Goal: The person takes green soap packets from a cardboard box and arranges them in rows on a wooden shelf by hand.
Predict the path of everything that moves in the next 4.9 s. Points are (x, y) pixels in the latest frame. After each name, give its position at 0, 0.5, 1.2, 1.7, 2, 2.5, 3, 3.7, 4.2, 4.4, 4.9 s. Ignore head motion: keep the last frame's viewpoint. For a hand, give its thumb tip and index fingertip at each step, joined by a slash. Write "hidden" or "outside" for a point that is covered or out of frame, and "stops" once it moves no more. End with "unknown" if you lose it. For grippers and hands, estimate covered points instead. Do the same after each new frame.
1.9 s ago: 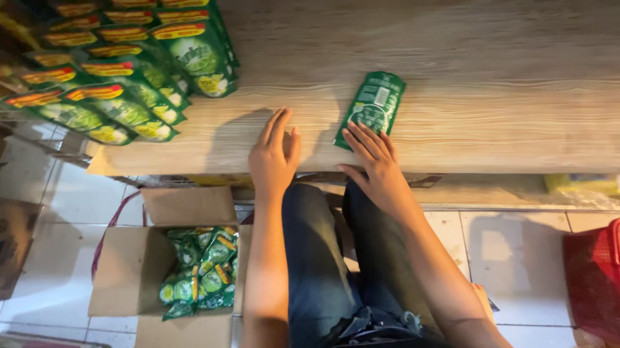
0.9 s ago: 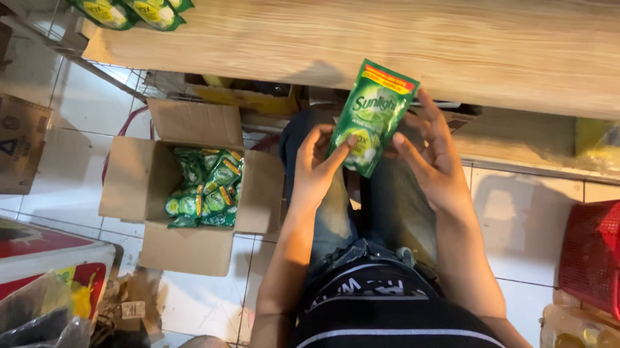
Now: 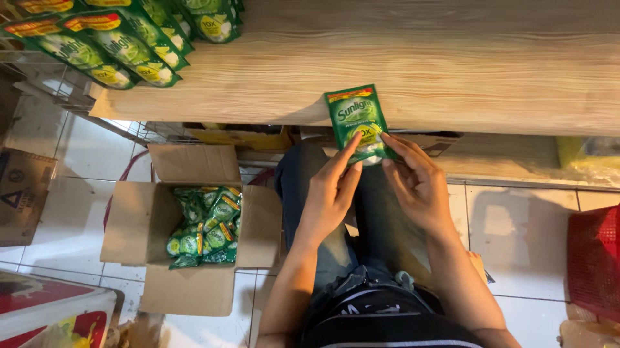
green Sunlight soap packet: (358, 124) (358, 123) (371, 143) (282, 62) (219, 24) (215, 23) (205, 88) hidden hidden hidden hidden
open cardboard box: (194, 227) (194, 227) (194, 227) (194, 227) (194, 227) (194, 227) (194, 227) (211, 226) (227, 222) (232, 225) (239, 219)
left hand: (360, 167)/(357, 133) (345, 162)/(347, 135) (337, 165)/(342, 151) (239, 99)/(232, 85) (250, 110)/(244, 94) (247, 108)/(241, 93) (271, 190)/(247, 175) (260, 251)/(250, 243) (269, 257)/(263, 249) (252, 255)/(244, 252) (230, 265)/(222, 253)
right hand: (384, 162)/(383, 134) (387, 158)/(386, 136) (381, 159)/(370, 156) (305, 72)/(297, 81) (241, 37)/(245, 48) (242, 52)/(244, 51) (250, 111)/(242, 92) (270, 232)/(254, 228) (268, 228)/(268, 229) (270, 228)/(267, 229) (261, 235)/(248, 221)

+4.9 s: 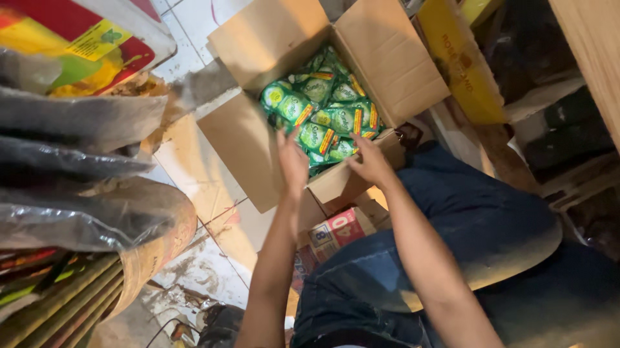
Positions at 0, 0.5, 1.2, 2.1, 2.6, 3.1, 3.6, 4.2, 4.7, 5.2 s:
bunch of green soap packets: hidden (358, 140) (358, 139) (351, 140) (357, 144) (375, 130) (370, 137) (355, 138) (377, 136) (400, 148)
left hand: (293, 148)/(297, 129) (314, 135)/(322, 109) (303, 135)/(307, 109) (331, 146)/(329, 143) (313, 127)/(309, 105) (326, 149)/(325, 132) (330, 149)/(330, 142) (362, 158)/(355, 145) (332, 123)/(332, 112) (355, 134)/(359, 114)
right hand: (347, 160)/(350, 133) (367, 142)/(370, 136) (366, 141)/(367, 139) (351, 145)/(347, 131) (374, 138)/(381, 131) (391, 129)/(400, 126) (383, 136)/(390, 133) (361, 144)/(376, 141) (405, 138)/(407, 132) (429, 144)/(416, 132)

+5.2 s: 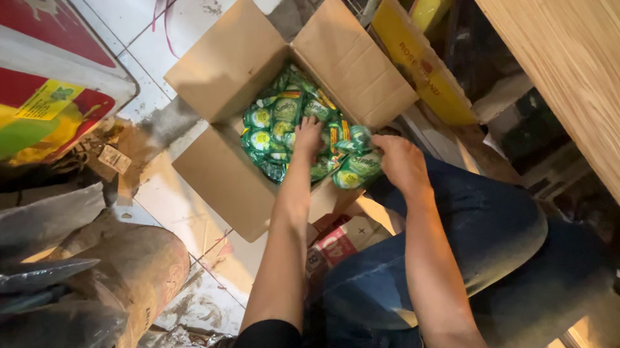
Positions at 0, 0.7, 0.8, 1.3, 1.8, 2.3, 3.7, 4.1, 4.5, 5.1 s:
bunch of green soap packets: (358, 159) (347, 141) (353, 141) (410, 198) outside outside outside hidden hidden hidden
small bunch of green soap packets: (308, 140) (301, 167) (299, 168) (294, 176) (484, 206) outside outside hidden hidden hidden
left hand: (322, 143)/(322, 122) (288, 165)/(277, 160) (289, 167)/(277, 165) (293, 166)/(278, 158) (500, 198)/(488, 188) outside outside (364, 188)/(352, 163) (327, 181)/(323, 161) (345, 146)/(343, 111)
right hand: (388, 150)/(373, 139) (377, 135)/(377, 128) (378, 135)/(380, 129) (448, 186)/(459, 172) outside outside outside (367, 157)/(375, 124) (371, 158)/(367, 134) (371, 152)/(371, 130)

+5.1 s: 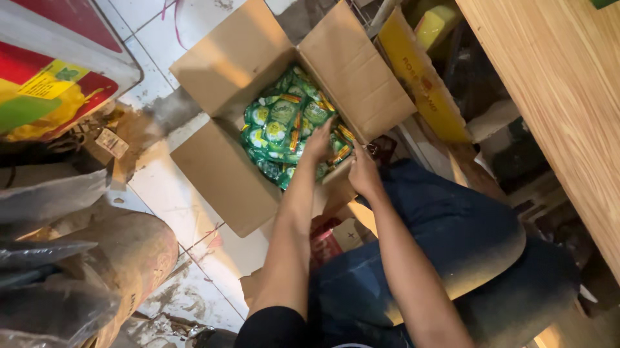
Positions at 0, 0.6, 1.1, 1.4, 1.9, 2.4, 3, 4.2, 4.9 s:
bunch of green soap packets: hidden (334, 145) (327, 155) (308, 152) (319, 156) (342, 129) (340, 130) (337, 132) (335, 127)
left hand: (331, 152)/(333, 118) (335, 142)/(340, 132) (320, 167)/(327, 158) (313, 166)/(322, 157) (314, 164)/(322, 146) (287, 144)/(265, 123) (325, 177)/(322, 151) (277, 147)/(286, 111) (297, 137)/(297, 128)
right hand: (354, 160)/(356, 139) (353, 158)/(356, 138) (326, 174)/(338, 134) (323, 175)/(323, 148) (327, 166)/(327, 153) (357, 139)/(362, 132) (356, 139)/(360, 130) (356, 140)/(360, 133) (356, 144)/(361, 134)

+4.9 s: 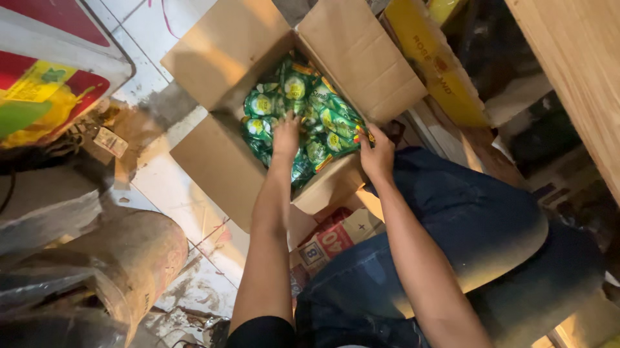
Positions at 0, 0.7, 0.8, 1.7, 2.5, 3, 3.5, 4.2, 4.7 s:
bunch of green soap packets: (339, 118) (364, 142) (397, 157) hidden outside outside outside stops
small bunch of green soap packets: (289, 116) (305, 161) (314, 173) outside outside outside outside stops
left hand: (299, 128)/(299, 119) (289, 161)/(291, 146) (296, 167)/(304, 154) outside outside outside outside outside outside
right hand: (361, 134)/(366, 124) (386, 139)/(386, 127) (406, 148)/(409, 134) outside outside outside outside outside outside

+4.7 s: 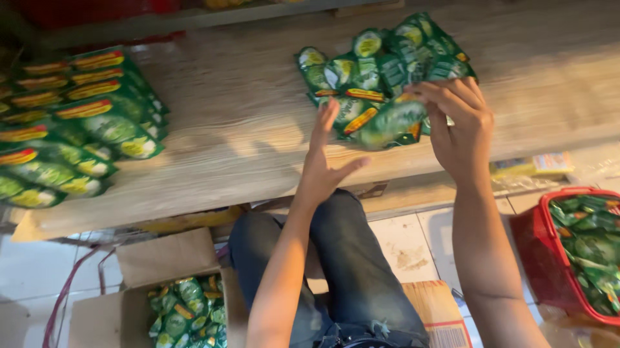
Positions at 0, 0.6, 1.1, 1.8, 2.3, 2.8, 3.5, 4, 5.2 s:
green Sunlight soap packet: (392, 121) (260, 170) (261, 182) (111, 162) (103, 153) (82, 150) stops
green Sunlight soap packet: (353, 113) (353, 113) (353, 113) (353, 113) (353, 113) (353, 113) (299, 127) (272, 172) (130, 173)
left hand: (371, 161)/(338, 105) (275, 194)/(269, 176) (260, 220)/(255, 194) (151, 191)/(105, 178) (155, 191)/(116, 178) (162, 205)/(124, 187) (254, 190)/(246, 174) (291, 226)/(257, 193) (104, 208)/(76, 193)
right hand: (429, 101)/(411, 88) (298, 187)/(290, 168) (293, 200)/(284, 188) (149, 164)/(163, 167) (164, 168)/(163, 160) (252, 175)/(249, 167) (299, 159)/(293, 141) (286, 200)/(285, 185) (147, 175)/(147, 174)

